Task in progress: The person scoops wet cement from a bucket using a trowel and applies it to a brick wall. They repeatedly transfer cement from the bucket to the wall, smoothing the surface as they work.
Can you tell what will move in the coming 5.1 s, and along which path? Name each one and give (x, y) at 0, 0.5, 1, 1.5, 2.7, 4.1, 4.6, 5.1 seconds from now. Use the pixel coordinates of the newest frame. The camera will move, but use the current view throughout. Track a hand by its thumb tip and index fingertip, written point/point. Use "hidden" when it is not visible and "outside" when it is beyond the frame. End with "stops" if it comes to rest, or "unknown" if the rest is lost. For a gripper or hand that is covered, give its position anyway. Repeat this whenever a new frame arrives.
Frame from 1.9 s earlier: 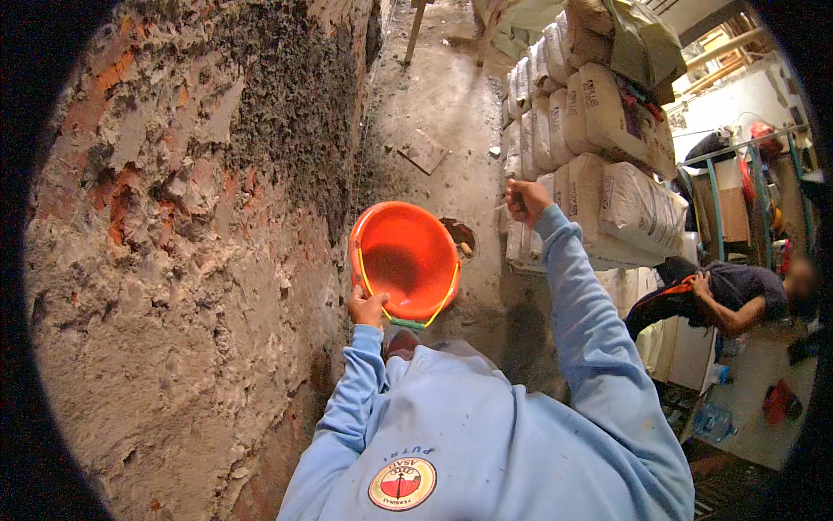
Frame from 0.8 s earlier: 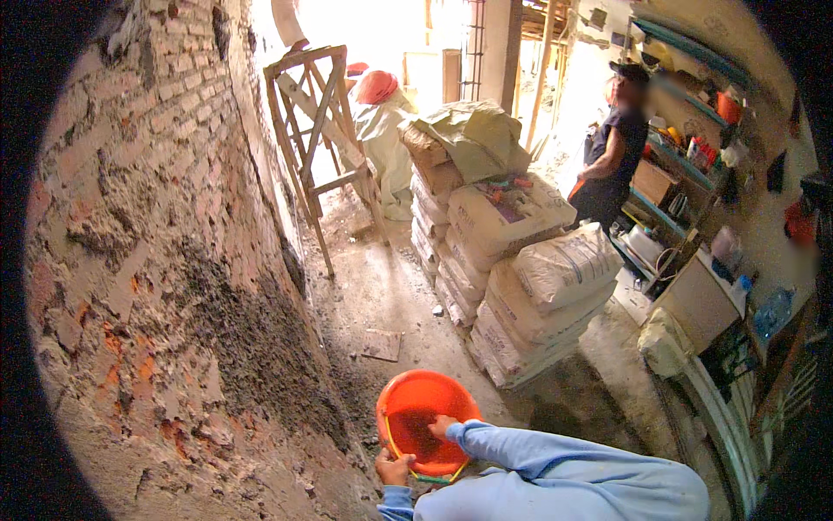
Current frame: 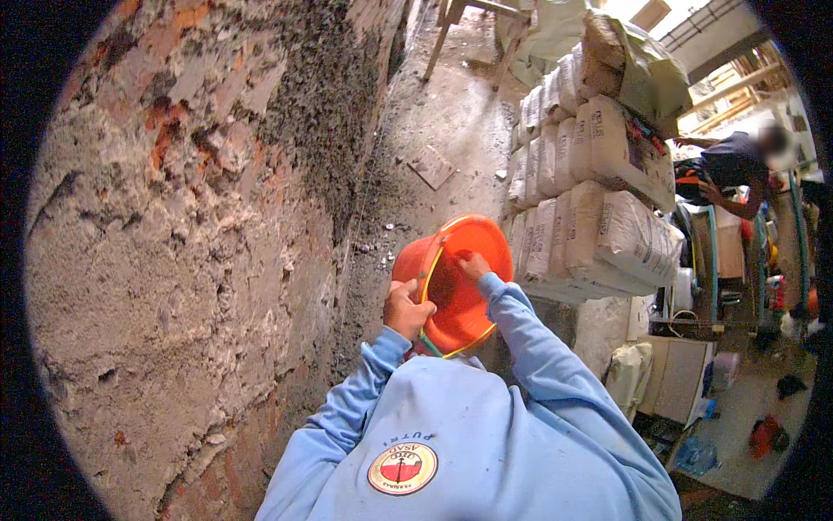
orange plastic bucket with yellow handle: (456, 287) (443, 280) (398, 271) (408, 283) (518, 397) (458, 340) (417, 294) (523, 316)
left hand: (428, 307)/(423, 292) (421, 305)/(416, 298) (384, 300)/(376, 294) (366, 304)/(360, 296) (467, 376)/(472, 364) (417, 352)/(413, 344) (387, 321)/(382, 313) (455, 326)/(454, 314)
right hand: (454, 260)/(457, 257) (457, 254)/(459, 264) (504, 197)/(510, 215) (476, 229)/(478, 228) (512, 404)/(508, 403) (536, 282)/(533, 298) (510, 267)/(513, 260) (477, 350)/(470, 352)

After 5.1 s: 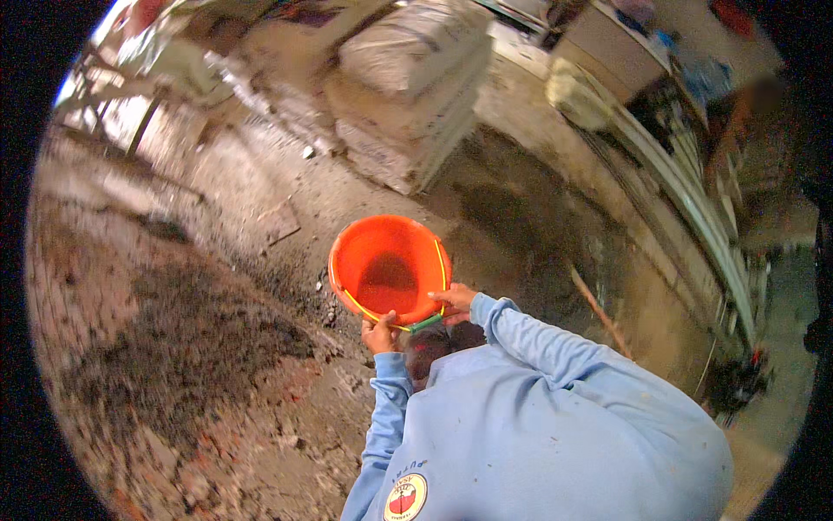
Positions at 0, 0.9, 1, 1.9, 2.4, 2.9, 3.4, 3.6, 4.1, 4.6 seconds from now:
orange plastic bucket with yellow handle: (389, 271) (511, 234) (514, 225) (484, 201) stops
trowel with wooden handle: (368, 240) (368, 240) (368, 240) (368, 240) (368, 244) (359, 244) (357, 228) (361, 232) (377, 236) (364, 252)
left hand: (390, 313)/(379, 308) (443, 371)/(432, 352) (443, 384)/(431, 361) (449, 355)/(419, 348) (449, 351)/(425, 348) (448, 344)/(425, 341) (451, 346)/(426, 343) (447, 345)/(423, 342) stops
right hand: (431, 295)/(435, 296) (501, 265)/(502, 266) (508, 256)/(509, 256) (395, 239)/(396, 250) (373, 246)/(381, 244) (371, 247)/(375, 245) (367, 235)/(370, 233) (371, 239)/(374, 237) (389, 246)/(392, 243) (367, 249)/(366, 256)

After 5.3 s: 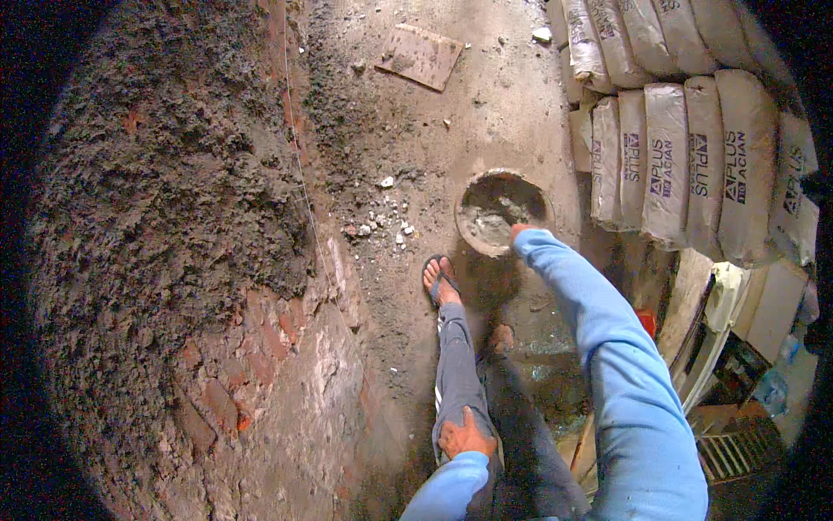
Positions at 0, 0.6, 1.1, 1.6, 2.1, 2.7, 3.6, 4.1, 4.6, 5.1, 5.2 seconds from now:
left hand: (490, 438)/(463, 409) (492, 437)/(463, 410) (496, 436)/(466, 408) (495, 434)/(466, 407) (484, 432)/(459, 401) (474, 425)/(451, 394) (465, 424)/(443, 389) (479, 429)/(458, 397) (508, 432)/(481, 407) (501, 433)/(477, 409) (500, 434)/(476, 409)
right hand: (509, 226)/(514, 225) (518, 222)/(523, 222) (523, 217)/(529, 214) (519, 219)/(526, 222) (515, 218)/(518, 220) (507, 224)/(511, 224) (510, 209)/(500, 217) (510, 233)/(513, 228) (511, 227)/(518, 224) (506, 233)/(510, 226) (512, 233)/(517, 226)

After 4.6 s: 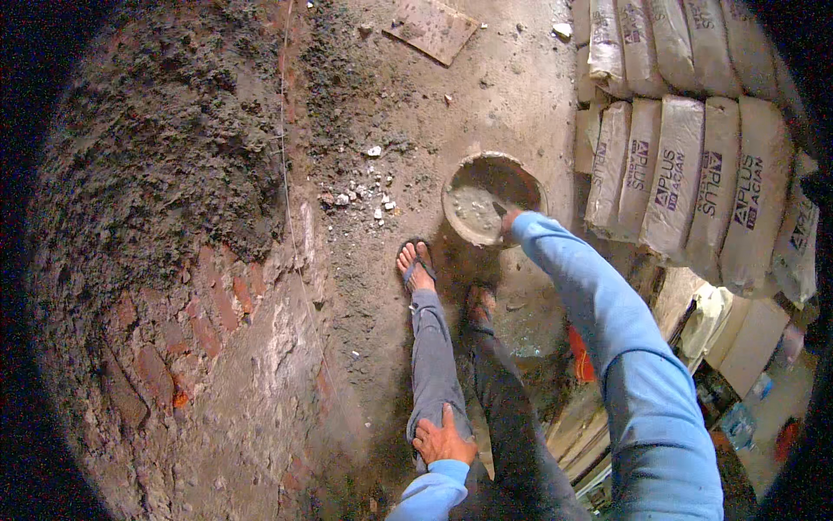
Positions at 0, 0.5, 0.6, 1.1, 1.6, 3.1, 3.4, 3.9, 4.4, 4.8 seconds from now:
trowel with wooden handle: (500, 210) (492, 216) (492, 208) (494, 202) (504, 221) (528, 190) (512, 233) (506, 203) (497, 215) (501, 197)
right hand: (500, 218)/(507, 217) (495, 223)/(499, 216) (501, 223)/(507, 218) (505, 223)/(507, 216) (515, 226)/(520, 226) (524, 200)/(529, 205) (514, 240)/(520, 236) (517, 201)/(511, 206) (501, 233)/(506, 226) (510, 225)/(514, 222)

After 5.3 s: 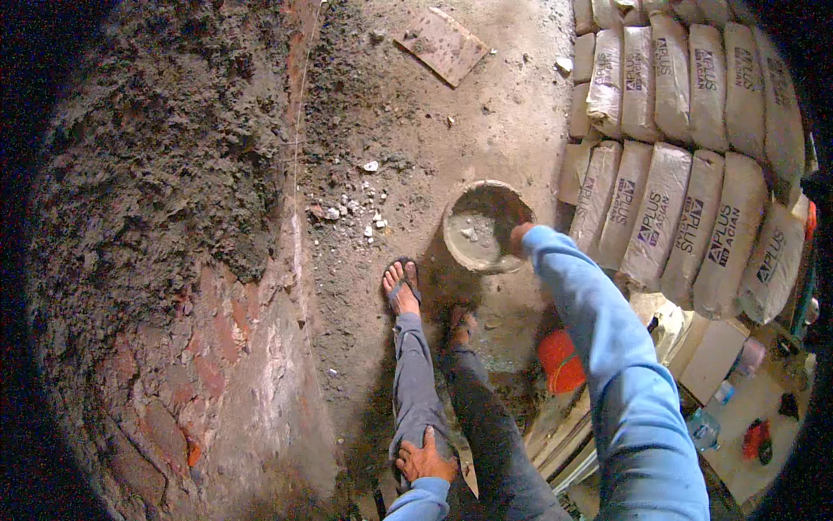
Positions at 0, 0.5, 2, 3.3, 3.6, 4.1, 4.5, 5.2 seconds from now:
trowel with wooden handle: (508, 234) (493, 232) (487, 227) (475, 246) (479, 255) (597, 321) (679, 479) outside
left hand: (456, 458)/(427, 429) (447, 460)/(424, 431) (436, 460)/(415, 429) (442, 453)/(418, 424) (433, 449)/(412, 421) (417, 497)/(374, 488) unknown
right hand: (508, 241)/(515, 240) (505, 243)/(506, 239) (495, 246)/(496, 248) (482, 262)/(489, 263) (490, 275)/(495, 270) (592, 357)/(580, 339) (681, 479)/(660, 485) (660, 514)/outside

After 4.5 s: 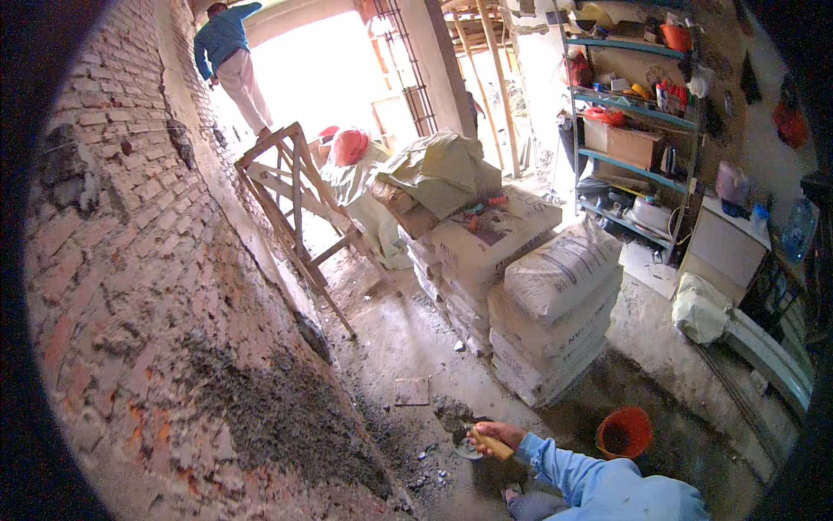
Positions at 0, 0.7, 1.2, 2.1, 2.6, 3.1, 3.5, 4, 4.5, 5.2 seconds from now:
trowel with wooden handle: (470, 429) (480, 450) (413, 336) (496, 448) (482, 445) (463, 444) (422, 455) (352, 280) (327, 503) (635, 493)
right hand: (480, 427)/(471, 436) (488, 443)/(473, 453) (394, 373)/(402, 351) (499, 458)/(506, 455) (487, 446)/(493, 447) (470, 447)/(470, 453) (436, 450)/(422, 459) (304, 325)/(304, 316) outside/(346, 518) (630, 497)/(635, 505)

